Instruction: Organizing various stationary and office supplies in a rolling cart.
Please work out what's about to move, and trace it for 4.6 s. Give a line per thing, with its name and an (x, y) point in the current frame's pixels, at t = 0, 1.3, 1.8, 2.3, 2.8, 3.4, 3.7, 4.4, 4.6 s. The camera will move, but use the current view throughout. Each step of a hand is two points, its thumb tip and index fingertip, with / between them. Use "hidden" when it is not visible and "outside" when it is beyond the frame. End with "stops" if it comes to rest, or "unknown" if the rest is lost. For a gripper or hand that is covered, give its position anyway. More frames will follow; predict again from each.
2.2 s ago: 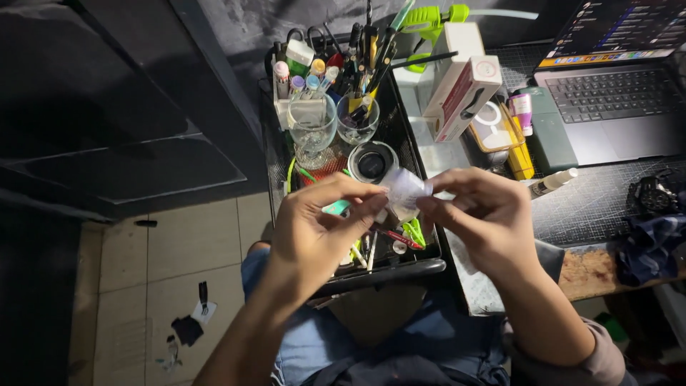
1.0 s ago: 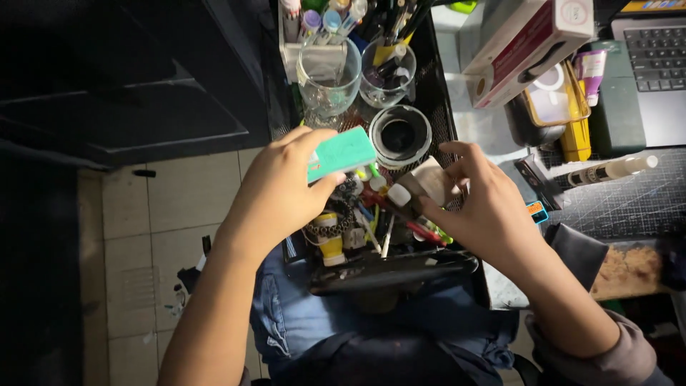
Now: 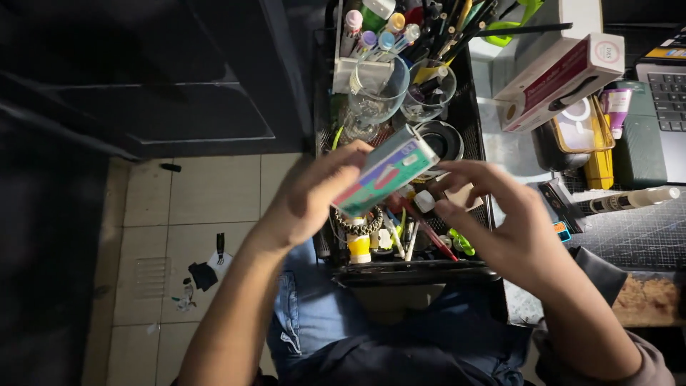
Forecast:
small teal printed box: (386, 172) (367, 79) (350, 68) stops
small green bottle with white cap: (423, 202) (423, 202) (423, 202) (435, 166) (447, 127) (361, 84) (353, 87) (365, 83) (389, 63)
black and cream woven bracelet: (358, 220) (358, 220) (358, 220) (357, 187) (361, 186) (359, 185) stops
left hand: (359, 169)/(388, 172) (389, 221)/(367, 163) (358, 197)/(350, 152) (369, 193)/(359, 183) (365, 192)/(356, 177) (375, 196)/(362, 179) stops
right hand: (441, 206)/(451, 167) (406, 55)/(408, 26) (430, 187)/(422, 168) (428, 212)/(410, 191) (448, 139)/(468, 126) (382, 88)/(399, 96) (387, 82)/(399, 91) (402, 99)/(413, 80) (429, 81)/(433, 74)

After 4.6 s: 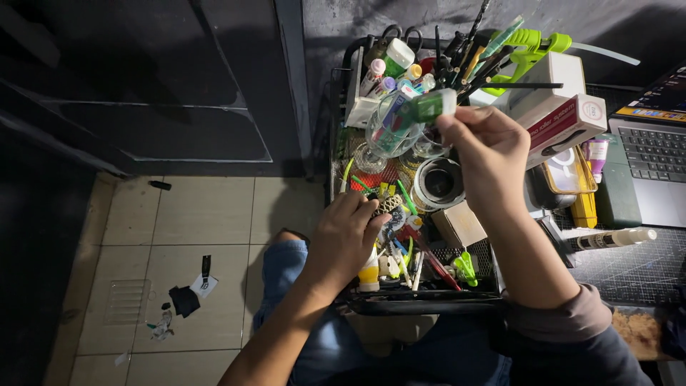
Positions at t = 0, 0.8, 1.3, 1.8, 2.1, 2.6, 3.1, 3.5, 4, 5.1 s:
small green bottle with white cap: (432, 106) (413, 117) (401, 132) stops
black and cream woven bracelet: (386, 205) (392, 207) (392, 206) (393, 198) (405, 220) (434, 193) (435, 191) (435, 193) (416, 202) (401, 216)
yellow bottle with white cap: (369, 271) (369, 271) (369, 271) (369, 271) (362, 260) (353, 247) (352, 203) (359, 201) (383, 199) (421, 166)
left hand: (389, 218)/(377, 207) (395, 221)/(384, 208) (394, 220)/(383, 207) (377, 206)/(373, 198) (393, 225)/(393, 212) (359, 271)/(363, 188) (349, 218)/(349, 188) (367, 226)/(363, 178) (384, 192)/(380, 190) (341, 166)/(351, 168)
right hand: (446, 122)/(448, 117) (421, 133)/(426, 123) (427, 140)/(427, 132) (418, 226)/(413, 201) (407, 244)/(416, 239) (425, 217)/(439, 216) (428, 212)/(443, 208) (431, 215)/(439, 207) (429, 223)/(433, 191) (414, 183)/(430, 153)

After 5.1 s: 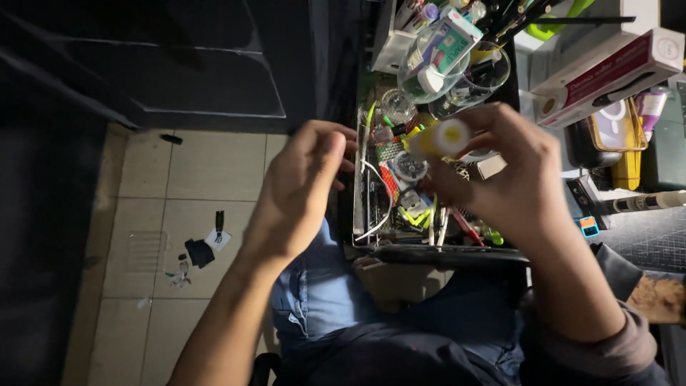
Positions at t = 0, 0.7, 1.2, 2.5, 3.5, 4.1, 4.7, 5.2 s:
yellow bottle with white cap: (439, 140) (526, 109) (488, 90) (417, 52) (434, 50) stops
small beige box: (488, 167) (488, 167) (488, 167) (488, 167) (488, 167) (512, 179) (531, 157) (502, 162)
round grey container with black centre: (471, 153) (471, 153) (471, 153) (471, 153) (471, 153) (480, 140) (475, 147) (442, 151)
left hand: (343, 139)/(357, 141) (398, 188)/(371, 139) (376, 201)/(372, 177) (380, 204)/(374, 181) (395, 228)/(372, 158) (406, 185)/(428, 143) (407, 186)/(400, 165) (408, 184)/(402, 131)
right hand: (430, 159)/(451, 123) (510, 127)/(543, 89) (473, 112)/(502, 72) (415, 74)/(458, 20) (429, 155)/(447, 119) (500, 196)/(530, 159) (514, 172)/(547, 143) (487, 178)/(517, 149)

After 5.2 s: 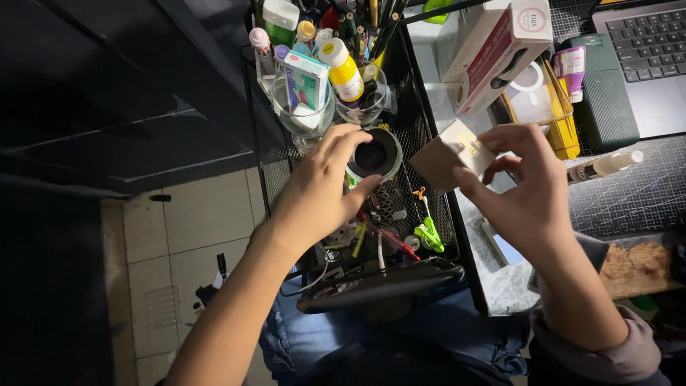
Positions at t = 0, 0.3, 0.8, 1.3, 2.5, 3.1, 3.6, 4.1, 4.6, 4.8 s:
small beige box: (451, 157) (431, 144) (425, 122) (392, 134) (327, 155) (336, 136) stops
round grey container with black centre: (373, 155) (367, 158) (364, 165) (335, 181) hidden hidden (414, 146) stops
small round grey lid: (366, 188) (366, 188) (366, 188) (366, 188) (366, 188) (366, 188) (366, 188) (366, 188) (366, 188) (349, 188)
left hand: (381, 186)/(368, 137) (382, 184)/(358, 131) (381, 193)/(347, 150) (356, 208)/(314, 165) (407, 243)/(373, 160) (399, 241)/(378, 179) (364, 194)/(367, 177) (354, 175)/(357, 173) (324, 188)/(321, 184) (319, 188)/(321, 179)
right hand: (458, 172)/(483, 141) (431, 156)/(460, 130) (425, 131)/(454, 115) (399, 138)/(421, 119) (359, 168)/(350, 155) (381, 167)/(381, 152) (427, 183)/(440, 165) (429, 180)/(438, 157) (384, 211)/(383, 189) (384, 209)/(369, 177)

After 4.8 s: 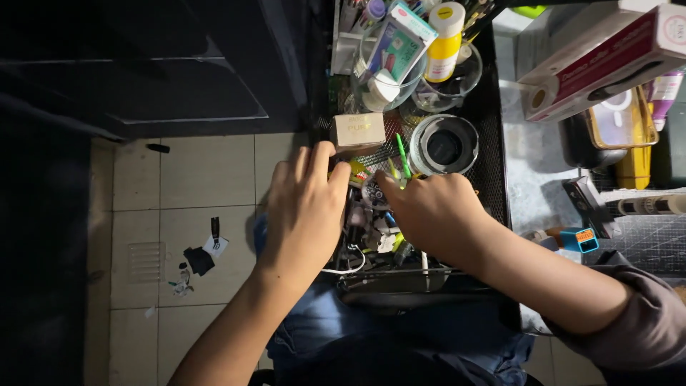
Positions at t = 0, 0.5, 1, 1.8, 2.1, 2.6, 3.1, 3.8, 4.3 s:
small round grey lid: (377, 192) (476, 184) (484, 132) stops
pair of green and yellow clips: hidden (380, 194) (397, 182) (435, 184) (431, 171) (484, 152) (454, 176) (450, 168) (494, 143)
long white clip: hidden hidden hidden hidden hidden (426, 182) (451, 195) (426, 198) (458, 177)
left hand: (336, 185)/(339, 175) (355, 196)/(375, 179) (370, 192)/(372, 185) (405, 180)/(420, 175) (408, 184)/(421, 164) (408, 169)/(404, 143) (427, 181)/(415, 148) (436, 169)/(411, 160) (457, 166)/(436, 153)
right hand: (404, 208)/(389, 173) (470, 201)/(475, 187) (507, 174)/(531, 155) (433, 201)/(432, 178) (449, 191)/(446, 177) (486, 181)/(463, 183) (460, 206)/(443, 215) (451, 202)/(427, 204) (480, 183)/(456, 180)

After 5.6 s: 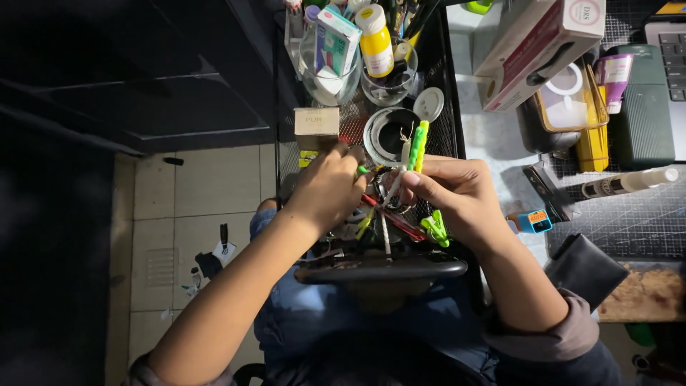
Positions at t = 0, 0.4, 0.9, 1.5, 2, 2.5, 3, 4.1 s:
pair of green and yellow clips: (418, 147) (417, 142) (414, 143) (415, 144) (406, 154) (397, 164) (429, 167) (399, 203)
long white clip: (400, 172) (399, 168) (396, 167) (397, 170) (393, 176) (385, 188) (416, 199) (384, 177)
pair of green and yellow clips: (363, 170) (358, 188) (354, 175) (351, 177) (346, 171) (359, 174) (370, 178) (365, 185)
left hand: (362, 176)/(357, 161) (349, 177)/(343, 171) (351, 185)/(344, 161) (350, 188)/(346, 176) (353, 172)/(353, 168) (356, 165)/(377, 163) (358, 155)/(391, 157) (382, 182)/(404, 174)
right hand: (409, 179)/(398, 184) (407, 174)/(398, 180) (406, 175)/(395, 178) (407, 176)/(396, 176) (403, 183)/(392, 182) (399, 194)/(394, 196) (430, 196)/(422, 205) (425, 181)/(411, 168)

